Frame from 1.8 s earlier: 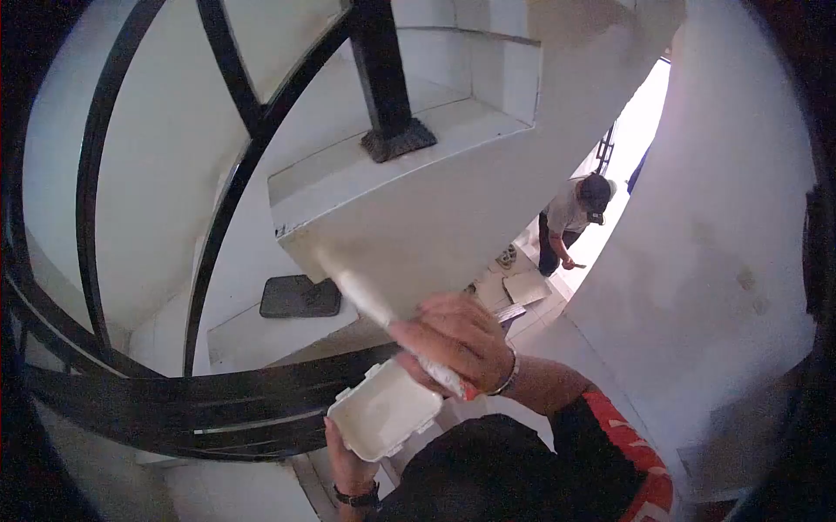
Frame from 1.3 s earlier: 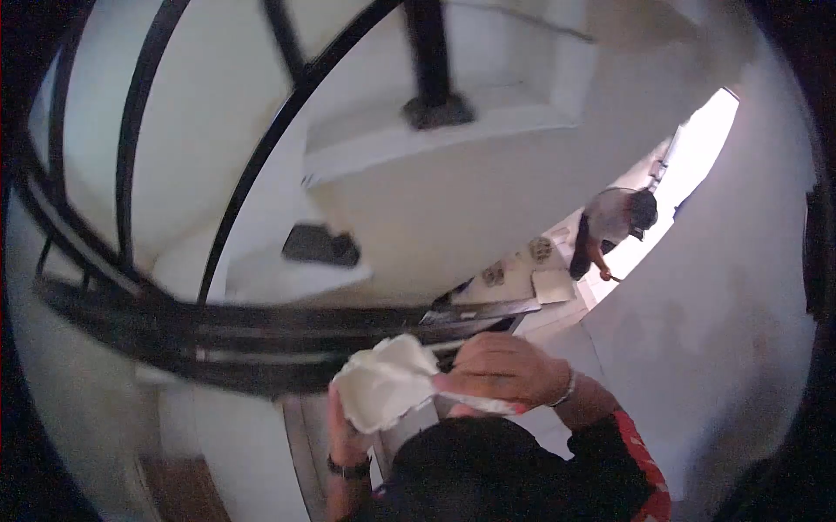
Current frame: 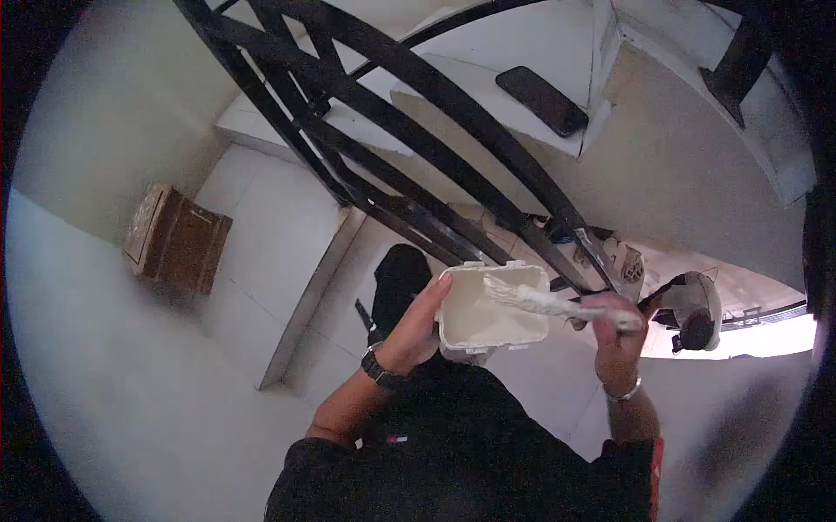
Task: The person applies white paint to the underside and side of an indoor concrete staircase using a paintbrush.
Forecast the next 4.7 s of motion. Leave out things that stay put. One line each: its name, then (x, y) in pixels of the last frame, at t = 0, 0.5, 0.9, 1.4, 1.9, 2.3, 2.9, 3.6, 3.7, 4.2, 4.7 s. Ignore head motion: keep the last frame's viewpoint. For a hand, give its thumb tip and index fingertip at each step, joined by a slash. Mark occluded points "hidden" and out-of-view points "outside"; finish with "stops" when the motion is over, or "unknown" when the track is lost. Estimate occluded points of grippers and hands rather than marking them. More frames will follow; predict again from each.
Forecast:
white plastic paint container: (492, 307) (532, 253) (586, 207) (613, 189) (555, 228) (505, 253) (470, 263) (431, 268) (427, 266) (400, 262) (432, 262)
paint-covered paintbrush: (559, 305) (596, 275) (673, 243) (726, 210) (711, 272) (666, 209) (668, 239) (633, 242) (640, 263) (534, 209) (654, 235)
left hand: (449, 275)/(477, 272) (478, 215)/(509, 218) (529, 159)/(569, 176) (551, 131)/(591, 152) (499, 178)/(536, 188) (448, 213)/(485, 214) (409, 231)/(450, 228) (375, 242)/(415, 236) (371, 241)/(410, 237) (348, 240)/(388, 234) (372, 236)/(416, 231)
right hand: (587, 324)/(579, 312) (631, 281)/(614, 275) (701, 287)/(694, 271) (746, 270)/(742, 256) (716, 312)/(711, 302) (653, 230)/(673, 226) (651, 258)/(663, 256) (621, 264)/(634, 262) (631, 288)/(640, 284) (524, 225)/(527, 220) (649, 260)/(656, 255)

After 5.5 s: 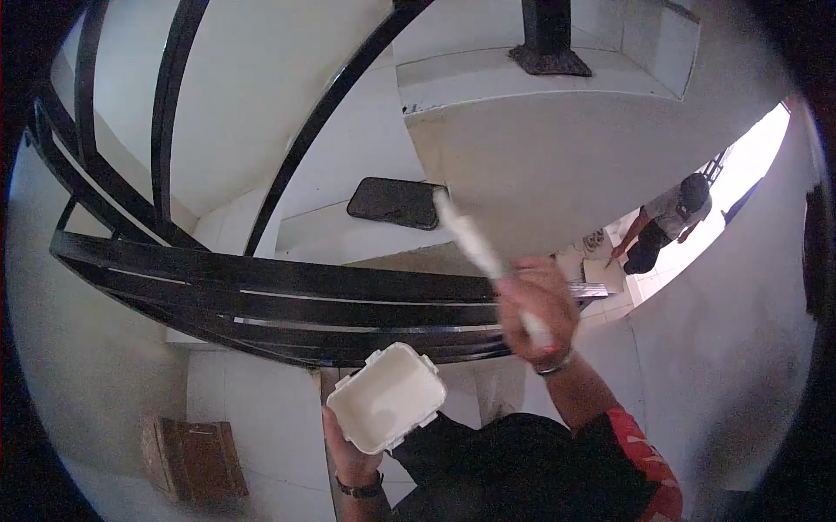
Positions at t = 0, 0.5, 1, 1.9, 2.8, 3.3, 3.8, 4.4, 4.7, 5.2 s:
paint-covered paintbrush: (490, 265) (524, 248) (583, 243) (587, 230) (444, 373) (445, 391) (422, 395) (405, 412) (412, 401) (441, 350)
left hand: (317, 407)/(357, 377) (318, 411)/(358, 383) (310, 406)/(349, 378) (308, 414)/(342, 385) (331, 395)/(364, 370) (338, 399)/(371, 376) (345, 396)/(369, 375) (340, 406)/(361, 386) (342, 403)/(363, 384) (331, 401)/(356, 378)
right hand: (502, 302)/(504, 287) (505, 278)/(518, 265) (575, 285)/(584, 267) (596, 273)/(594, 257) (462, 397)/(431, 367) (478, 418)/(441, 391) (469, 413)/(426, 406) (448, 417)/(404, 421) (462, 407)/(412, 407) (468, 330)/(461, 333)

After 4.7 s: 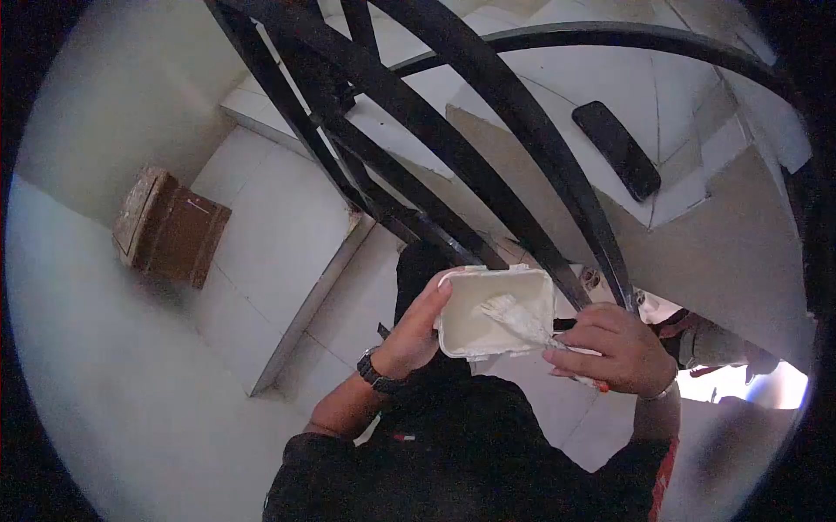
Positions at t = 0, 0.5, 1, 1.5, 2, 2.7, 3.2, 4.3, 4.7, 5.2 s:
white plastic paint container: (495, 312) (494, 297) (541, 282) (542, 265) (521, 258) (512, 256) (507, 261) (502, 258) (507, 258) (495, 258)
paint-covered paintbrush: (545, 341) (577, 303) (658, 306) (701, 265) (706, 272) (699, 258) (654, 215) (710, 222) (723, 268) (669, 214)
left hand: (446, 280)/(474, 271) (436, 269)/(471, 260) (482, 237)/(524, 240) (479, 213)/(527, 220) (455, 217)/(504, 224) (449, 219)/(496, 220) (447, 226)/(491, 224) (436, 220)/(484, 222) (440, 225)/(491, 221) (429, 224)/(473, 219)
right hand: (580, 381)/(552, 351) (618, 308)/(606, 304) (683, 345)/(677, 332) (684, 294)/(694, 288) (683, 307)/(694, 296) (671, 288)/(683, 282) (636, 233)/(647, 223) (688, 236)/(704, 223) (690, 278)/(715, 277) (654, 234)/(668, 227)

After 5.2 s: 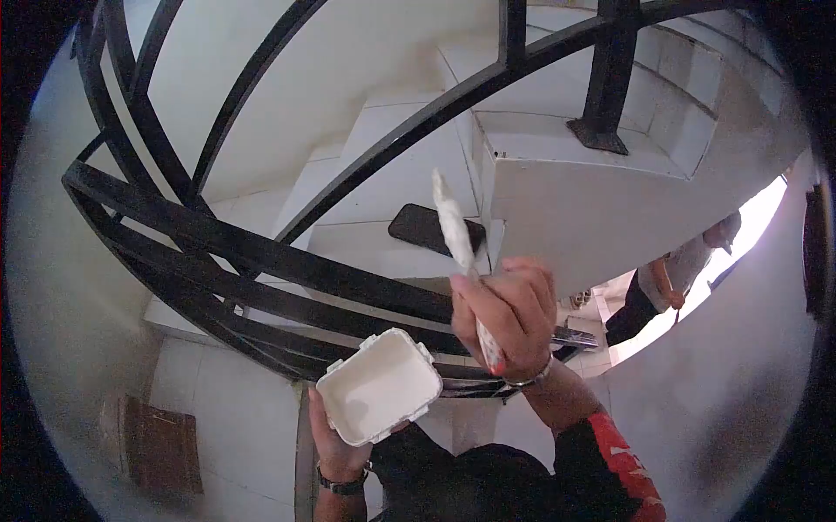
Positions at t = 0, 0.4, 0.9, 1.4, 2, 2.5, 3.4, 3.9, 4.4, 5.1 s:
white plastic paint container: (379, 386) (380, 387) (375, 389) (376, 384) (378, 386) (378, 386) (371, 394) (371, 399) (363, 399) (406, 362)
paint-covered paintbrush: (468, 268) (541, 262) (560, 279) (456, 225) (547, 219) (489, 306) (434, 418) (409, 410) (407, 418) (511, 351)
left hand: (306, 389)/(344, 365) (307, 389)/(347, 365) (302, 390)/(353, 366) (304, 384)/(346, 361) (303, 383)/(349, 361) (309, 382)/(352, 362) (319, 383)/(347, 369) (321, 388)/(347, 376) (312, 382)/(340, 372) (342, 345)/(379, 333)
right hand: (469, 294)/(470, 283) (515, 293)/(532, 277) (553, 313)/(564, 307) (432, 255)/(441, 246) (530, 238)/(536, 230) (483, 332)/(490, 318) (468, 446)/(441, 430) (446, 427)/(411, 415) (443, 431)/(411, 420) (558, 355)/(540, 354)

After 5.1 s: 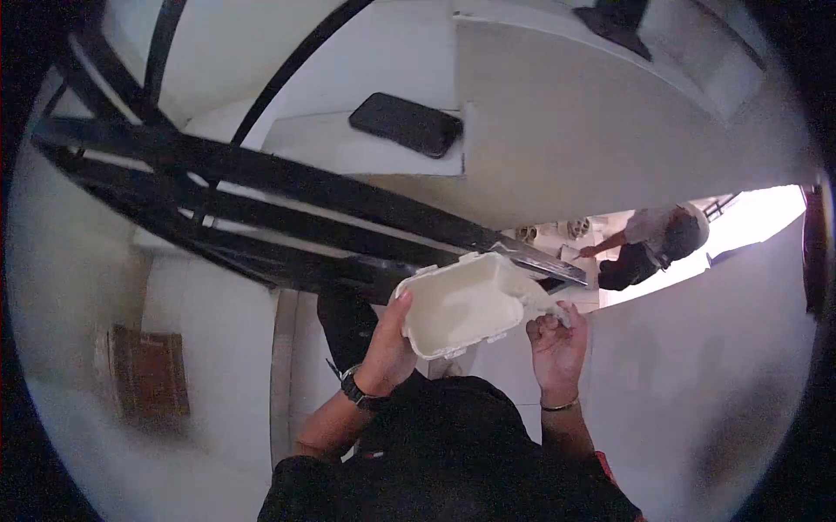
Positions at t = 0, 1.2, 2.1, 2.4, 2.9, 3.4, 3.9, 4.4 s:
white plastic paint container: (460, 305) (367, 329) (357, 328) stops
paint-covered paintbrush: (538, 299) (587, 249) (570, 228) (657, 266) (449, 253) (647, 273) (485, 242) (662, 247)
left hand: (407, 292)/(433, 276) (304, 333)/(338, 305) (291, 329)/(324, 302) stops
right hand: (574, 308)/(561, 305) (585, 276)/(599, 264) (568, 264)/(577, 246) (654, 293)/(661, 284) (439, 293)/(447, 271) (636, 299)/(645, 290) (479, 277)/(483, 265) (659, 280)/(663, 269)

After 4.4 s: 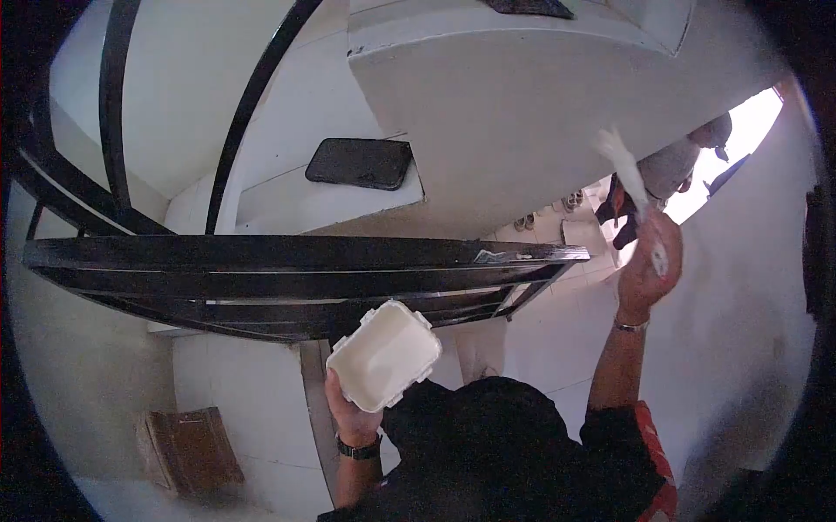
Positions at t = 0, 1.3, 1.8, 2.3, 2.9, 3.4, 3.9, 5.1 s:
paint-covered paintbrush: (637, 196) (601, 200) (478, 268) (608, 178) (527, 222) (432, 266) (420, 351) (422, 342)
left hand: (326, 371)/(348, 341) (325, 368)/(352, 340) (326, 372)/(351, 341) (328, 373)/(355, 341) (329, 371)/(351, 342) (327, 364)/(353, 337) (349, 359)/(366, 341) (348, 360)/(365, 341)
right hand: (645, 227)/(645, 215) (595, 227)/(603, 214) (483, 305)/(489, 282) (609, 214)/(614, 197) (540, 264)/(533, 249) (447, 298)/(449, 278) (449, 364)/(427, 354) (447, 343)/(437, 331)

